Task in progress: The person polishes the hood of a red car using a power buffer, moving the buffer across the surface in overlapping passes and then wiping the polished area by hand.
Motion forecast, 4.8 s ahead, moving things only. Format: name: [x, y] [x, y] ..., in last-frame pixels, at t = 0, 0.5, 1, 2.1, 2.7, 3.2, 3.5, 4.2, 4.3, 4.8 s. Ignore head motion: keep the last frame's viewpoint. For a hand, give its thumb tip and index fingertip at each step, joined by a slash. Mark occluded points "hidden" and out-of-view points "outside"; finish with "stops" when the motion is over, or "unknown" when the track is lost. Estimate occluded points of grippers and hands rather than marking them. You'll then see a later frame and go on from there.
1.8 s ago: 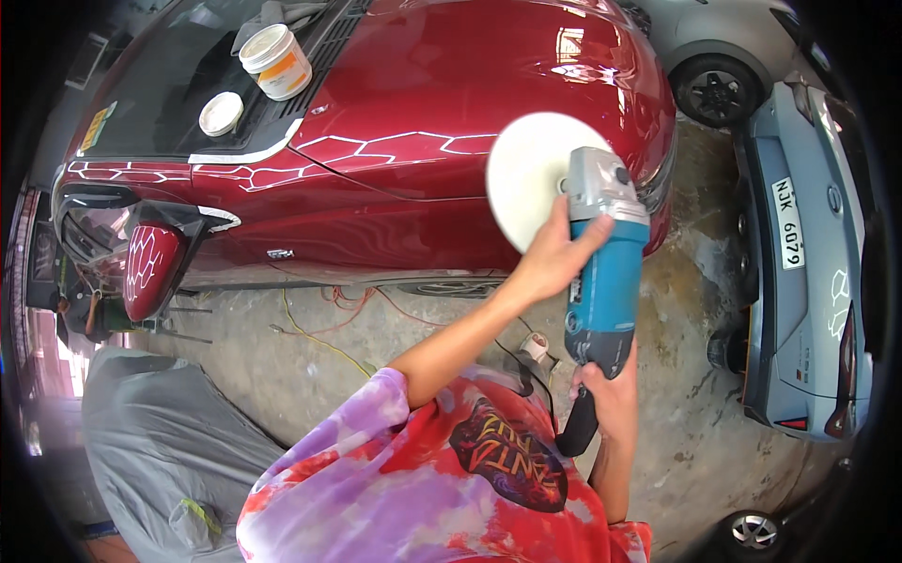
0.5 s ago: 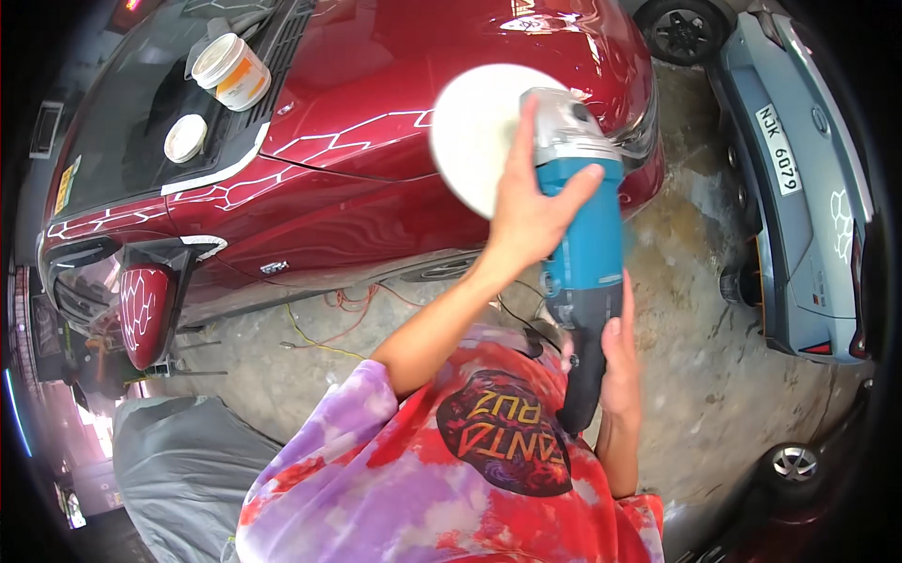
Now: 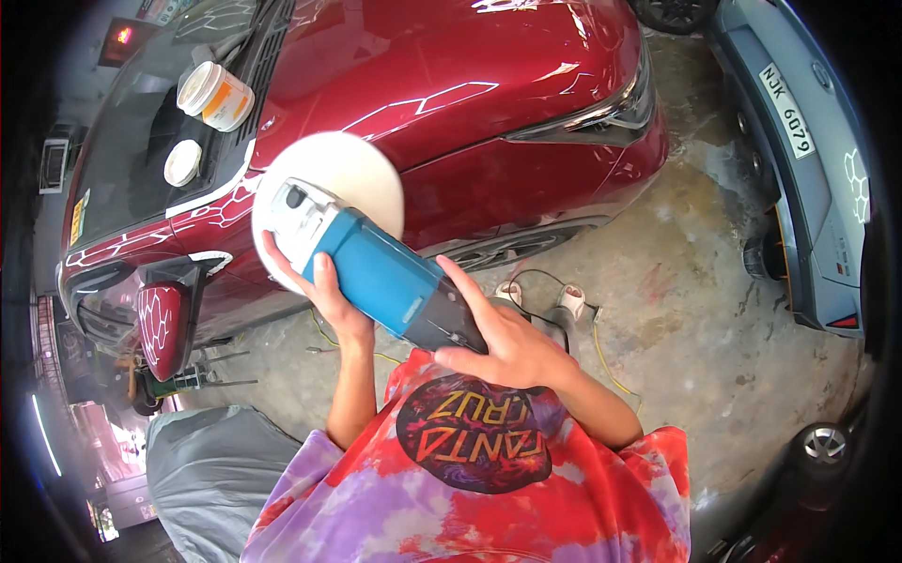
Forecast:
teal power buffer with white wool pad: [369, 263] [598, 195] [449, 213] [386, 423] [425, 397] [433, 392] [434, 384] [470, 341] [489, 341] [519, 357]
left hand: [327, 251]/[275, 227] [609, 187]/[530, 113] [381, 210]/[471, 179] [367, 421]/[373, 404] [412, 399]/[429, 395] [420, 392]/[435, 391] [427, 383]/[443, 387] [473, 340]/[478, 348] [491, 336]/[492, 350] [524, 350]/[529, 370]
right hand: [451, 351]/[457, 260] [590, 319]/[626, 251] [491, 344]/[525, 249] [205, 74]/[153, 61] [242, 88]/[182, 91] [201, 86]/[165, 51] [295, 128]/[262, 104] [582, 20]/outside [604, 19]/outside [546, 102]/[532, 42]

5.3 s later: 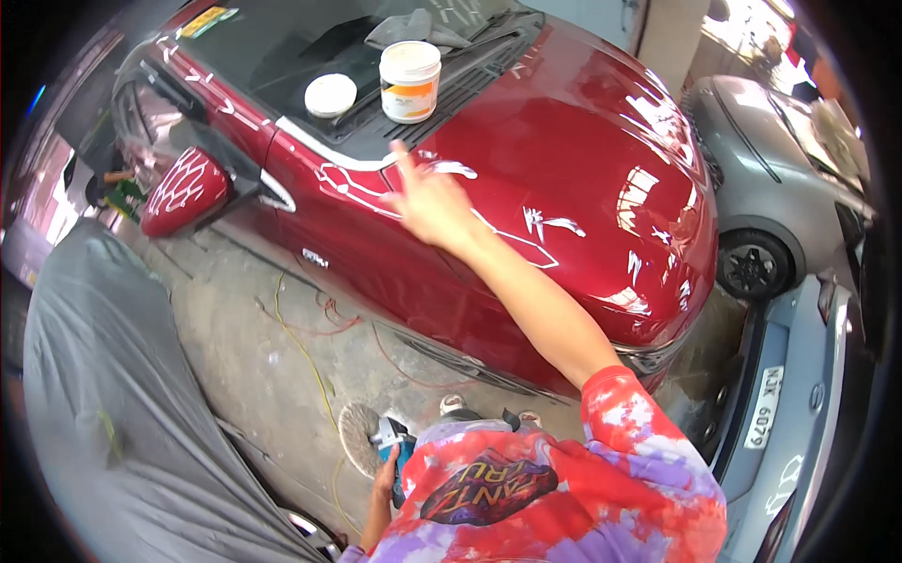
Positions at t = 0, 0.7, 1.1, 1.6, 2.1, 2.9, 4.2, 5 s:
teal power buffer with white wool pad: [395, 449] hidden hidden hidden hidden [461, 482] [673, 451] [674, 324]
right hand: [398, 191]/[420, 137] [536, 345]/[588, 313] [580, 259]/[623, 234] [445, 320]/[472, 267] [577, 343]/[621, 306] [701, 296]/[712, 276] [717, 364]/[696, 346] [641, 445]/[666, 393]

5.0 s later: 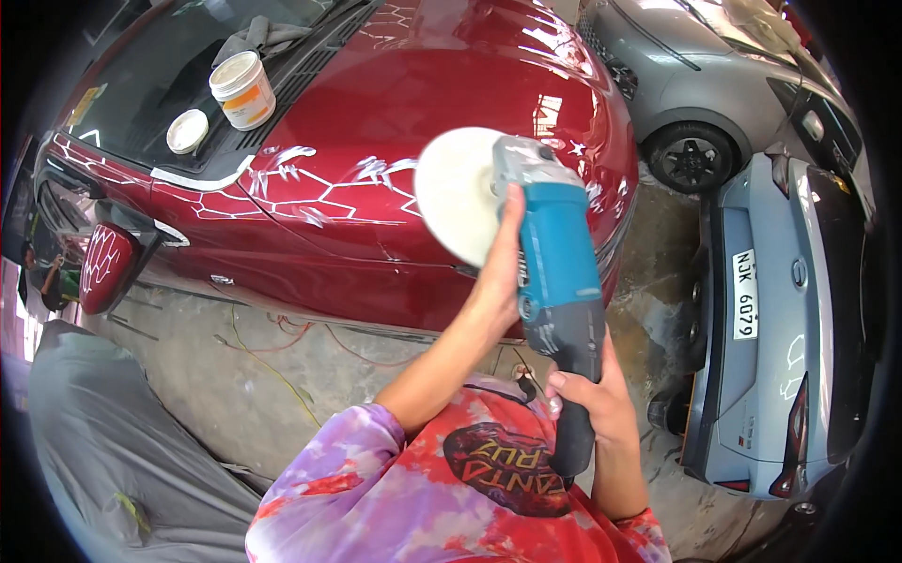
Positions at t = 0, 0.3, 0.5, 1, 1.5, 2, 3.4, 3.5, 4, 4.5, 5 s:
teal power buffer with white wool pad: [552, 225] [386, 218] [364, 211] [603, 228] [408, 233] [548, 292] [498, 237] [499, 236] [336, 244] [564, 218] [274, 213]
left hand: [505, 181]/[562, 204] [323, 194]/[399, 185] [295, 200]/[376, 180] [570, 174]/[610, 205] [339, 208]/[415, 198] [490, 265]/[549, 261] [450, 177]/[496, 206] [454, 178]/[502, 209] [269, 221]/[345, 206] [510, 164]/[571, 194] [224, 208]/[296, 181]
right hand: [555, 376]/[581, 305] [460, 326]/[470, 274] [441, 309]/[442, 262] [626, 315]/[602, 310] [474, 346]/[475, 286] [574, 416]/[603, 329] [477, 388]/[522, 302] [480, 390]/[522, 304] [412, 349]/[409, 300] [595, 324]/[572, 307] [337, 297]/[363, 256]

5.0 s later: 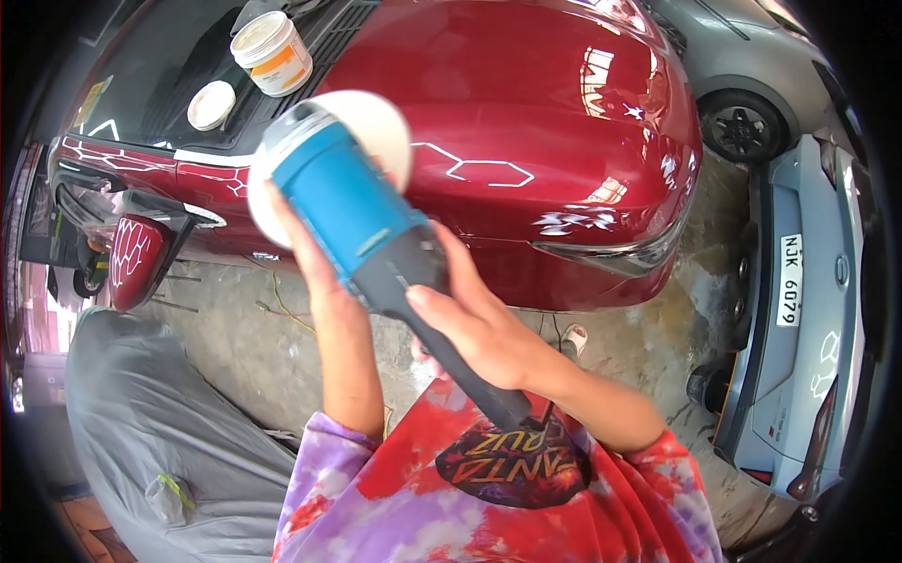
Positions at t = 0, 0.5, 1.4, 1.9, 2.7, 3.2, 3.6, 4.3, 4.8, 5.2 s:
teal power buffer with white wool pad: [334, 190] [561, 277] [357, 298] [601, 326] [429, 249] [516, 240] [403, 282] [562, 305] [449, 315] [668, 283]
left hand: [270, 187]/[354, 150] [490, 236]/[554, 237] [284, 286]/[371, 242] [568, 281]/[602, 291] [358, 207]/[451, 202] [456, 184]/[533, 202] [315, 267]/[412, 231] [509, 255]/[574, 265] [369, 296]/[472, 270] [657, 246]/[667, 250]
right hand: [424, 293]/[441, 236] [585, 408]/[593, 343] [423, 418]/[451, 320] [546, 438]/[598, 384] [475, 385]/[480, 312] [538, 374]/[544, 310] [478, 408]/[488, 319] [540, 437]/[593, 367] [494, 443]/[531, 350] [621, 419]/[646, 377]

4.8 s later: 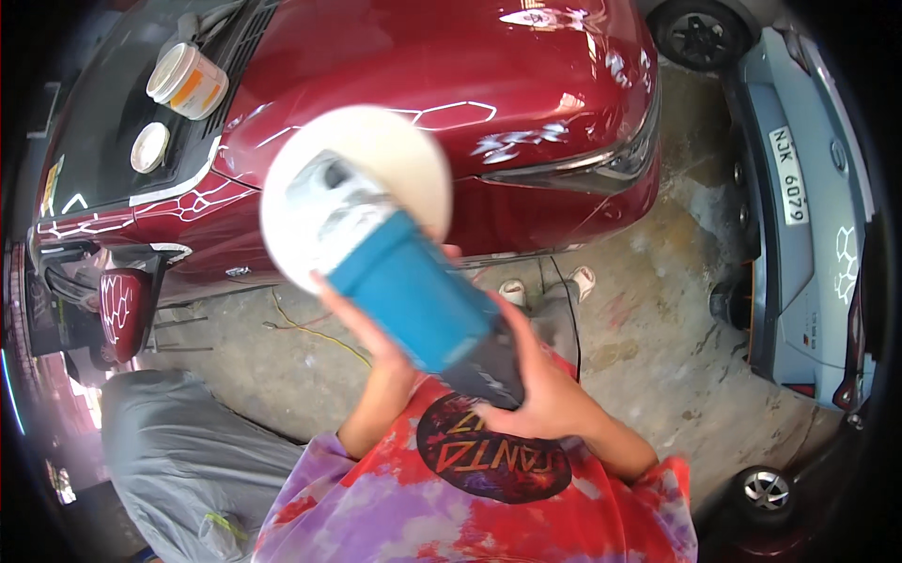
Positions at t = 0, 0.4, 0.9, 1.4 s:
teal power buffer with white wool pad: [395, 274] [643, 179] [346, 146] [551, 119]
left hand: [308, 276]/[412, 221] [612, 134]/[634, 145] [293, 156]/[356, 122] [497, 107]/[535, 110]
right hand: [484, 410]/[502, 294] [629, 354]/[649, 299] [465, 312]/[479, 170] [615, 301]/[621, 189]

